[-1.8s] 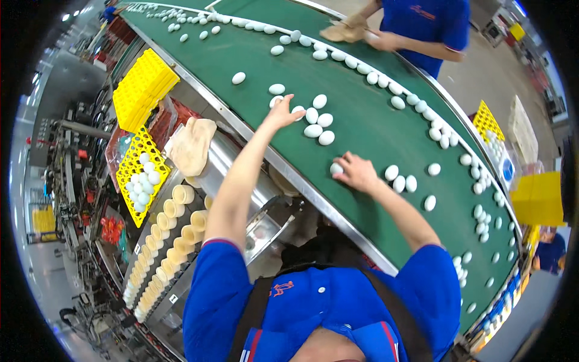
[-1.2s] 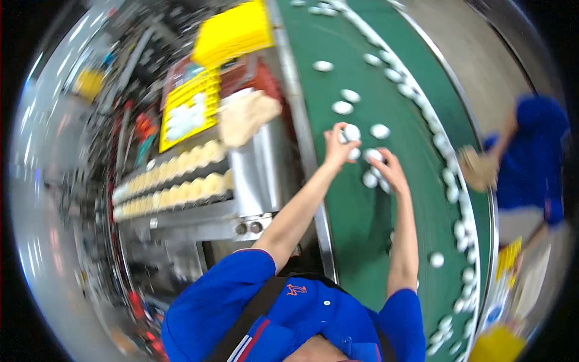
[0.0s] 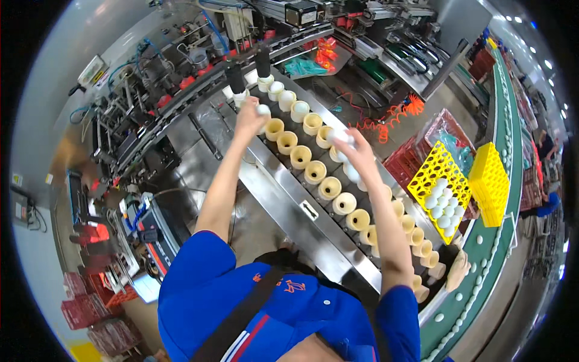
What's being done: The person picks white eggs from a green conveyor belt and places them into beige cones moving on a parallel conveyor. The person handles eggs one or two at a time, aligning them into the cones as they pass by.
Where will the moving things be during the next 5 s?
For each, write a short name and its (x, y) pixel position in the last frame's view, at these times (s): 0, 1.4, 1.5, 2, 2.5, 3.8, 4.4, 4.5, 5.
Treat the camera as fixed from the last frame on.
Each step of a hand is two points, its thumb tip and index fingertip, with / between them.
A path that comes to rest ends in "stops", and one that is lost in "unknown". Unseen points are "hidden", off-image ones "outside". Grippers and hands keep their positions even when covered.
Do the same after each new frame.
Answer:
bunch of white eggs: hidden (438, 328) (438, 328) (435, 317) (427, 335) (263, 103) (267, 107) (270, 116) hidden
bunch of white eggs: hidden hidden hidden outside outside (397, 258) (357, 159) (351, 157) hidden
left hand: (266, 115)/(258, 99) (403, 254)/(407, 248) (422, 310)/(430, 305) (434, 325)/(443, 312) (433, 337)/(430, 331) (271, 111)/(267, 101) (292, 117)/(290, 112) (295, 121)/(296, 116) (364, 178)/(369, 167)
right hand: (334, 141)/(342, 133) (405, 257)/(412, 255) (421, 308)/(430, 307) outside outside (397, 266)/(397, 241) (352, 164)/(361, 154) (353, 161)/(362, 156) (388, 247)/(410, 240)

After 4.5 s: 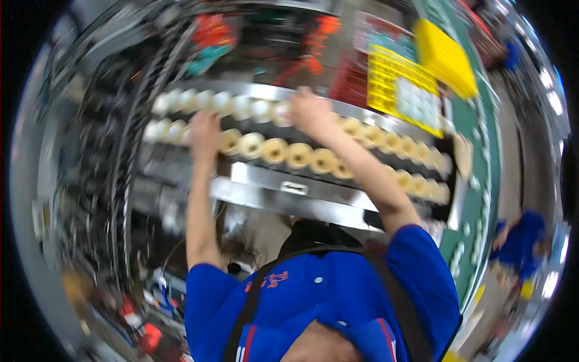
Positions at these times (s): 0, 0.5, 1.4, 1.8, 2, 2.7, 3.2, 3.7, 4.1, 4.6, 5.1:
bunch of white eggs: hidden (480, 250) (462, 228) (464, 228) (477, 231) (479, 250) (284, 192) (179, 129) (223, 128) hidden hidden
bunch of white eggs: hidden hidden (456, 242) (479, 250) (477, 229) (465, 240) (483, 212) (322, 111) (344, 125) (340, 119) hidden
left hand: (215, 121)/(212, 116) (305, 127)/(303, 114) (456, 232)/(459, 221) (457, 232)/(458, 221) (477, 215)/(471, 227) (470, 246)/(466, 236) (275, 160)/(259, 158) (203, 126)/(191, 115) (246, 118)/(236, 119) (253, 121)/(245, 111) (453, 281)/(457, 275)
right hand: (290, 115)/(294, 105) (372, 170)/(388, 153) (457, 241)/(461, 236) (479, 247)/(480, 246) (475, 231)/(477, 229) (465, 238)/(467, 238) (480, 218)/(484, 199) (316, 128)/(322, 103) (335, 147)/(335, 116) (333, 134)/(342, 114) (446, 287)/(465, 283)

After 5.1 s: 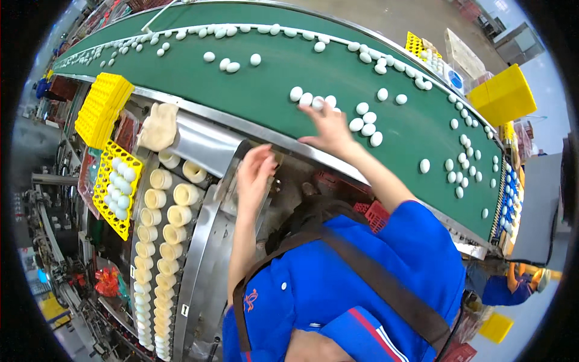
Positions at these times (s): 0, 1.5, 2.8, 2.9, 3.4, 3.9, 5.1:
bunch of white eggs: hidden (183, 162) (155, 328) (156, 328) (154, 331) hidden hidden
bunch of white eggs: hidden (301, 112) (131, 271) (131, 271) (128, 263) (138, 257) hidden
left hand: (270, 161)/(268, 148) (160, 173)/(177, 148) (146, 323)/(147, 325) (145, 323)/(144, 326) (147, 335)/(144, 335) (127, 266)/(122, 263) (300, 70)/(292, 62)
right hand: (304, 142)/(303, 107) (301, 119)/(302, 106) (142, 276)/(131, 275) (143, 279)/(134, 276) (128, 272)/(126, 267) (147, 259)/(136, 253) (344, 66)/(346, 58)

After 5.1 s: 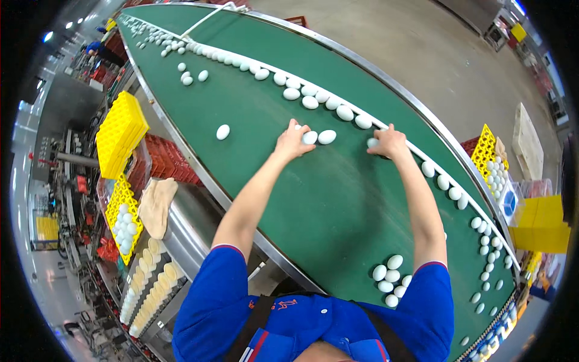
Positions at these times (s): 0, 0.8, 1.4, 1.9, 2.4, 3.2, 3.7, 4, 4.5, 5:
bunch of white eggs: (307, 136) (140, 292) (138, 315) (134, 323) (133, 324) (133, 324) hidden hidden hidden hidden
bunch of white eggs: (375, 142) (330, 227) (140, 325) (140, 322) (143, 313) (139, 315) (139, 315) (139, 315) (139, 315) hidden
left hand: (312, 148)/(307, 133) (136, 288)/(137, 287) (139, 314)/(136, 311) (133, 316)/(130, 314) (138, 322)/(134, 320) (137, 305)/(127, 302) (263, 203)/(257, 190) (294, 157)/(293, 149) (296, 160)/(291, 154) (290, 167)/(285, 158)
right hand: (368, 153)/(377, 139) (331, 219)/(329, 206) (152, 324)/(142, 319) (150, 323)/(143, 314) (154, 313)/(144, 303) (159, 317)/(145, 315) (177, 303)/(163, 300) (183, 321)/(176, 325) unknown

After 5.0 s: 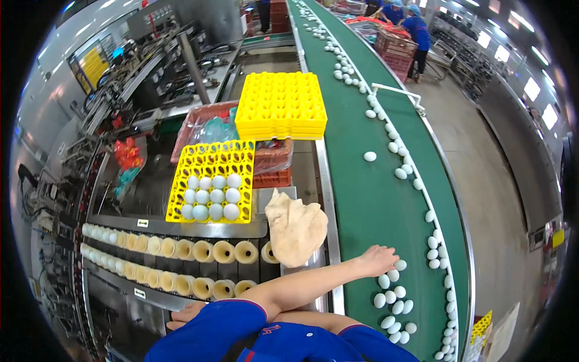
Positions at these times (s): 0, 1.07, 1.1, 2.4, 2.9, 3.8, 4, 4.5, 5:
bunch of white eggs: hidden hidden hidden (380, 217) (370, 210) (231, 253) (125, 261) (111, 255) (102, 254)
bunch of white eggs: hidden hidden hidden (394, 250) (394, 245) (405, 248) (370, 249) (113, 217) (125, 227)
left hand: (390, 270)/(391, 262) (388, 271)/(386, 265) (387, 271)/(386, 265) (377, 226)/(380, 209) (369, 217)/(366, 205) (216, 253)/(233, 237) (126, 263)/(125, 257) (117, 259)/(111, 250) (109, 273)/(104, 266)

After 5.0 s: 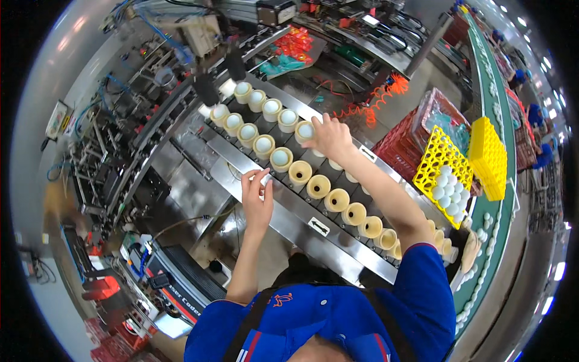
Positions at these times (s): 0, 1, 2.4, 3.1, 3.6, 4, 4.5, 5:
bunch of white eggs: hidden hidden hidden hidden (426, 354) (432, 332) (249, 128) (252, 127)
bunch of white eggs: hidden hidden (435, 340) (425, 346) (448, 346) (463, 315) (334, 137) (316, 136)
left hand: (270, 182)/(268, 170) (475, 288)/(475, 282) (439, 311)/(448, 304) (410, 346)/(418, 339) (441, 350)/(439, 346) (448, 327)/(450, 316) (256, 133)/(247, 121) (281, 130)/(274, 128)
right hand: (304, 147)/(315, 120) (436, 335)/(451, 332) (431, 338)/(438, 337) (422, 344)/(429, 344) (450, 345)/(451, 342) (454, 319)/(468, 308) (324, 144)/(335, 128) (309, 146)/(326, 139)

